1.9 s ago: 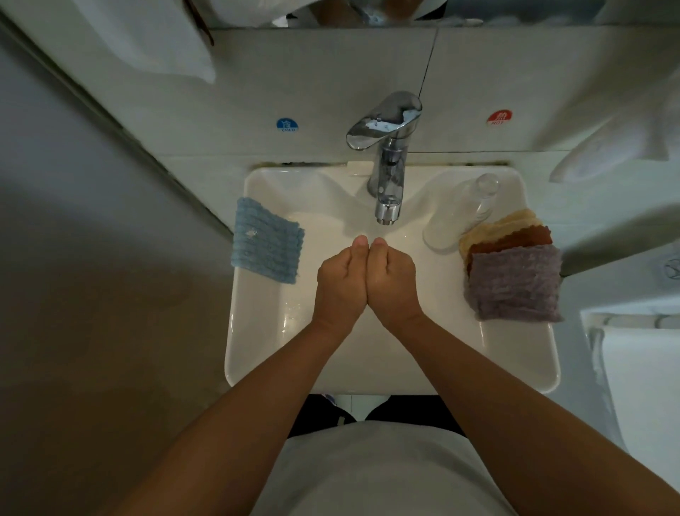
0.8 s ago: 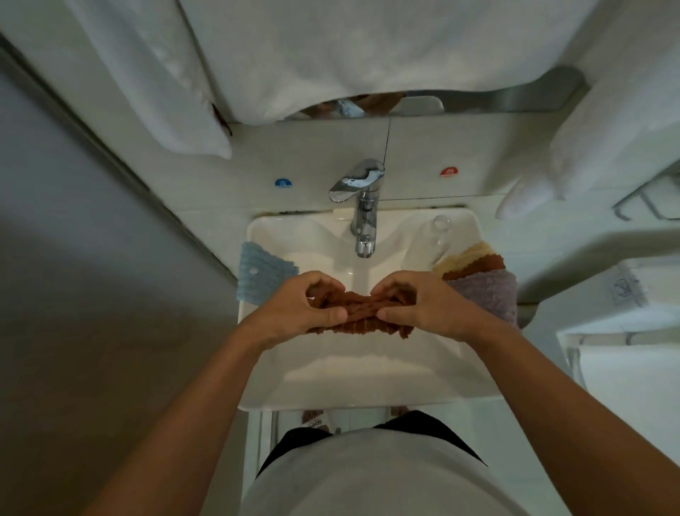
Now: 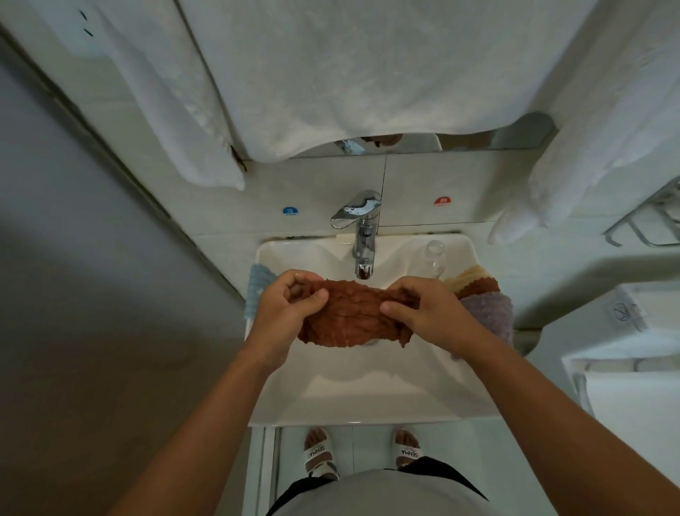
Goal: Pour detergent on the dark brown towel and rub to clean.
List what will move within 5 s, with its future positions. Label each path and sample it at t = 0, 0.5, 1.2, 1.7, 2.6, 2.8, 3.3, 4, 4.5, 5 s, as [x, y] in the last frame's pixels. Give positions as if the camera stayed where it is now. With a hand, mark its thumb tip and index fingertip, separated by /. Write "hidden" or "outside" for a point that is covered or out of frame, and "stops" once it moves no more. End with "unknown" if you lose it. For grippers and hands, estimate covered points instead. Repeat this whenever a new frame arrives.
dark brown towel: [352, 313] [360, 321] [365, 305] [365, 309] [447, 332] [478, 329] [486, 339] stops
left hand: [325, 295]/[320, 284] [317, 307]/[313, 299] [295, 276]/[301, 278] [289, 283]/[289, 270] [407, 336]/[412, 314] [452, 350]/[446, 309] [452, 368]/[451, 321] [473, 348]/[479, 320] [358, 337]/[359, 315] [243, 320]/[249, 303]
right hand: [383, 306]/[384, 306] [420, 304]/[408, 297] [438, 279]/[427, 278] [425, 298]/[424, 263] [506, 355]/[499, 310] [530, 366]/[525, 309] [546, 364]/[533, 313] [515, 349]/[510, 326] [431, 337]/[424, 323] [308, 316]/[304, 301]

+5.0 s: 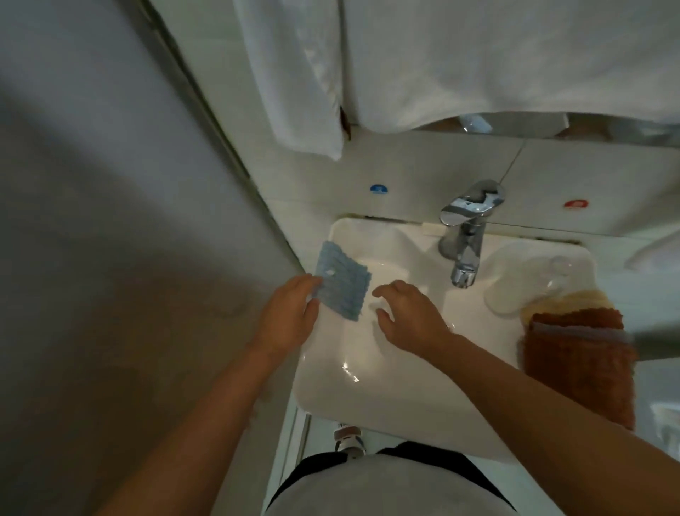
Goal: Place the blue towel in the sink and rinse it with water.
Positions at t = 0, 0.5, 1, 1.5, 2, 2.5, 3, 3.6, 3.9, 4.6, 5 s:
blue towel: [342, 280] [338, 282] [339, 285] [402, 332] [435, 346] [434, 359] [437, 362] [438, 362] [433, 357] [421, 373] [442, 370]
left hand: [310, 301]/[318, 284] [311, 287]/[320, 262] [303, 301]/[312, 267] [357, 337]/[374, 328] [388, 361]/[399, 334] [413, 306]/[417, 293] [447, 257]/[468, 233] [398, 322]/[409, 319] [409, 381]/[417, 334] [387, 383]/[392, 333] [413, 383]/[413, 330]
right hand: [379, 310]/[376, 291] [348, 299]/[355, 280] [370, 296]/[377, 287] [450, 345]/[436, 335] [480, 375]/[475, 332] [479, 379]/[478, 352] [484, 377]/[483, 353] [488, 374]/[479, 358] [474, 370]/[469, 345] [447, 398]/[450, 362] [475, 391]/[477, 351]

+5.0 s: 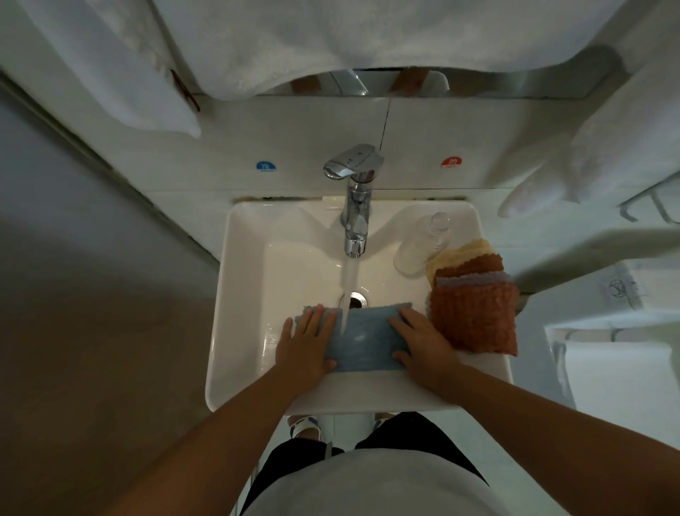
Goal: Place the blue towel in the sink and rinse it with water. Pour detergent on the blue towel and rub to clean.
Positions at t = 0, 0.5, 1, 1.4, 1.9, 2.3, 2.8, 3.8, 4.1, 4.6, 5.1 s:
blue towel: [361, 338] [347, 342] [342, 346] [346, 346] stops
clear plastic detergent bottle: [421, 246] [421, 246] [421, 246] [421, 246] [421, 246] [410, 259] [395, 289] [385, 296] [390, 288] [389, 293] [390, 296]
left hand: [337, 357]/[330, 306] [319, 363]/[312, 310] [318, 257]/[303, 200] [325, 235]/[329, 170] [308, 364]/[307, 329] stops
right hand: [394, 352]/[392, 314] [384, 361]/[381, 326] [381, 339]/[376, 307] [392, 314]/[395, 290] [401, 271]/[433, 234] [398, 277]/[407, 247] [392, 310]/[390, 274] [391, 316]/[372, 287] [397, 308]/[374, 281] [401, 315]/[373, 287] [404, 317]/[376, 290]

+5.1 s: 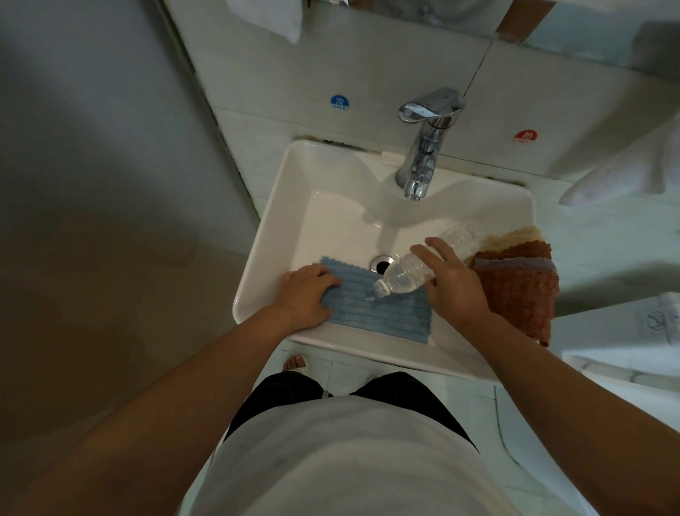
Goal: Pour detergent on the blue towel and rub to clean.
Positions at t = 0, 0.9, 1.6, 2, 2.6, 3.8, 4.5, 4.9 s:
blue towel: [374, 302] [374, 302] [376, 301] [375, 300] [375, 300] [386, 243] [396, 255] [409, 252]
clear plastic detergent bottle: [428, 262] [429, 265] [428, 257] [468, 226] [478, 217] stops
left hand: [331, 312]/[338, 279] [332, 313]/[339, 280] [332, 313]/[339, 281] [332, 314]/[338, 282] [332, 304]/[332, 269] [367, 238]/[370, 236] [386, 231]/[397, 244] [391, 234]/[402, 250]
right hand: [437, 287]/[415, 252] [437, 288]/[415, 254] [433, 272]/[434, 238] [451, 234]/[474, 214] [439, 266]/[461, 251] [407, 250]/[413, 240] [412, 228]/[408, 237] [433, 216]/[422, 231]

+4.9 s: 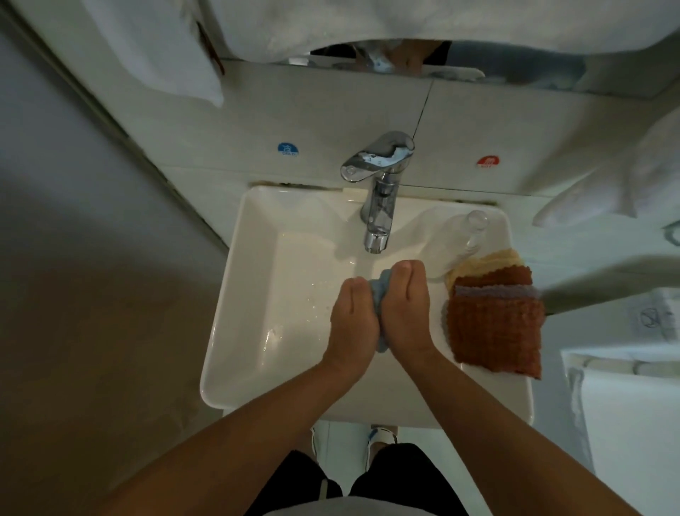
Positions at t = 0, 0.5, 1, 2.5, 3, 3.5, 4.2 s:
blue towel: [379, 303] [375, 303] [369, 304] [398, 273] [390, 267] [385, 264] [387, 261]
left hand: [359, 286]/[371, 305] [359, 273]/[374, 297] [355, 293]/[367, 303] [379, 236]/[397, 251] [369, 227]/[387, 239] [372, 224]/[383, 233] [382, 212]/[384, 224]
right hand: [399, 264]/[390, 280] [392, 263]/[384, 278] [392, 278]/[382, 296] [420, 223]/[406, 232] [407, 220]/[394, 231] [404, 214]/[390, 226] [399, 204]/[392, 214]

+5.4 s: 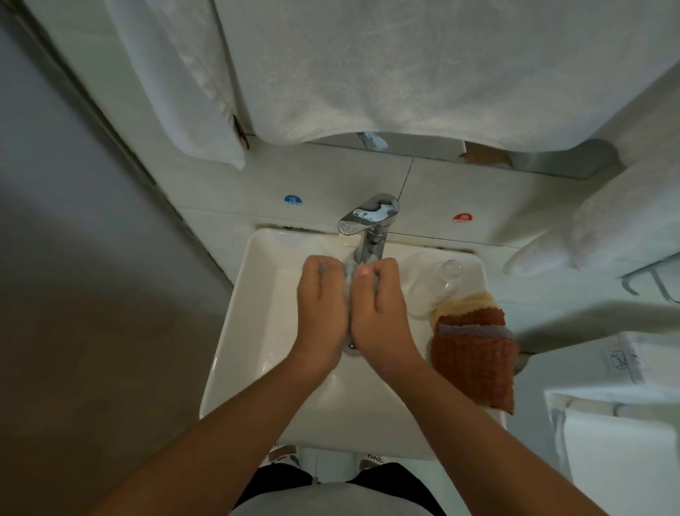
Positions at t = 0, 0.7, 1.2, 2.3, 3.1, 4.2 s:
blue towel: [350, 293] [373, 300] [357, 299] [364, 308] [347, 309] [367, 311]
left hand: [335, 263]/[344, 270] [359, 268]/[371, 275] [345, 258]/[356, 263] [333, 306]/[340, 294] [316, 266]/[329, 260] [346, 273]/[360, 290]
right hand: [360, 265]/[357, 276] [384, 263]/[376, 271] [367, 265]/[360, 274] [388, 307]/[389, 306] [379, 285]/[384, 277] [379, 262]/[371, 272]

